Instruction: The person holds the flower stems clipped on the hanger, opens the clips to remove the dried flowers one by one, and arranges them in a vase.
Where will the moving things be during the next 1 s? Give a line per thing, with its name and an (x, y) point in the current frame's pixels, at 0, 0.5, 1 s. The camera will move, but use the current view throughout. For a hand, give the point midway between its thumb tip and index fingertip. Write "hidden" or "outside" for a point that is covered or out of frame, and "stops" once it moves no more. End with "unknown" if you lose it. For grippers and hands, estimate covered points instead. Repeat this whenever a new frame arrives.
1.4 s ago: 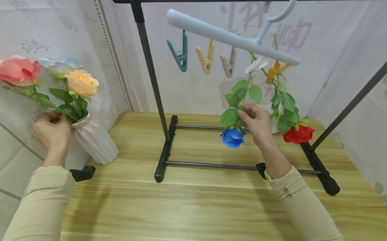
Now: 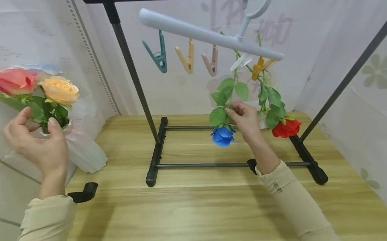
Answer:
white clip: (241, 62) (241, 62) (250, 65)
left hand: (34, 113) (224, 83) (246, 63)

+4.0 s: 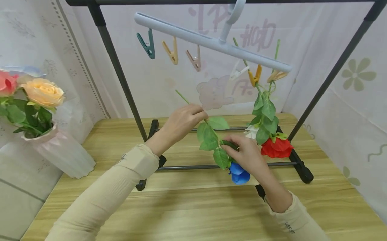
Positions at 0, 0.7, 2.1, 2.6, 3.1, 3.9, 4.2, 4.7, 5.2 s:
blue rose: (233, 163) (236, 149) outside (15, 44) (16, 52) (18, 63) (17, 60) (31, 85) (21, 91)
red rose: (275, 143) (275, 143) (264, 141) (264, 141) (264, 140) (262, 141) stops
left hand: (200, 117) (177, 124) outside (14, 105) unknown
right hand: (217, 145) (274, 101) (257, 111) stops

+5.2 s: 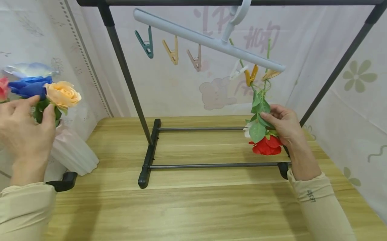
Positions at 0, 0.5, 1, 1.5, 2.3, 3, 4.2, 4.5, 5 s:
red rose: (265, 141) (263, 142) (259, 147) (253, 148) (252, 150) (256, 153) (267, 159) (270, 160) (272, 159)
pale blue clip hanger: (218, 45) (218, 45) (219, 46) (222, 45) (223, 45) (223, 46) (225, 48) (225, 48) (230, 51)
orange clip: (251, 76) (251, 76) (250, 79) (252, 80) (252, 81) hidden (254, 85) (254, 85) (257, 83)
left hand: (42, 100) (215, 98) (244, 81) (249, 77) (243, 75) (244, 76) (248, 79) stops
right hand: (257, 111) (255, 114) (251, 118) (245, 119) (244, 121) (245, 125) (251, 133) (253, 134) (254, 132)

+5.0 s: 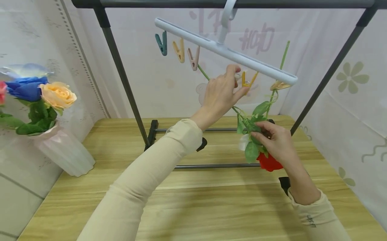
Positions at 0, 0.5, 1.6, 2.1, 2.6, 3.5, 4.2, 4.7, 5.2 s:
red rose: (267, 157) (275, 159) (276, 131) (249, 101) (186, 67) (7, 91) (4, 59) (2, 33) (43, 69)
white rose: (244, 142) (244, 142) (244, 142) (250, 129) (241, 128) (246, 131) (246, 131) (244, 129) (243, 128)
left hand: (240, 79) (239, 113) (208, 128) (187, 126) (146, 118) outside unknown
right hand: (249, 131) (254, 134) (275, 111) (258, 108) (247, 109) (252, 112) stops

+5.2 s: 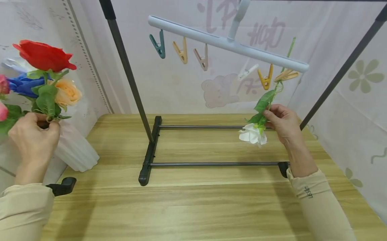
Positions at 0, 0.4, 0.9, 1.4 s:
red rose: (45, 63) (56, 63) (50, 75) (49, 78)
left hand: (41, 118) (41, 102) (40, 117) (38, 124)

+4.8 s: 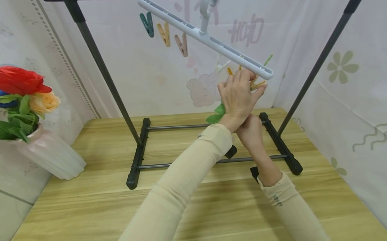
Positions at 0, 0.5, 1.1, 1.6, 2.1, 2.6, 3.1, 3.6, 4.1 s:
white rose: (216, 116) (218, 115) (227, 154) (241, 159) (251, 162) (236, 152) (231, 150) (203, 128) (90, 90)
pale blue clip hanger: (206, 39) (205, 39) (204, 40) (199, 43) (186, 46) stops
pale yellow clip: (258, 84) (252, 84) (254, 85) (251, 84) (258, 72) stops
left hand: (256, 80) (252, 81) (255, 83) (258, 81) (252, 85) (210, 131) (187, 148) (144, 145) (78, 135)
right hand: (231, 125) (225, 120) (226, 132) (232, 143) (240, 148) (231, 147) (216, 144) (202, 123) (184, 125)

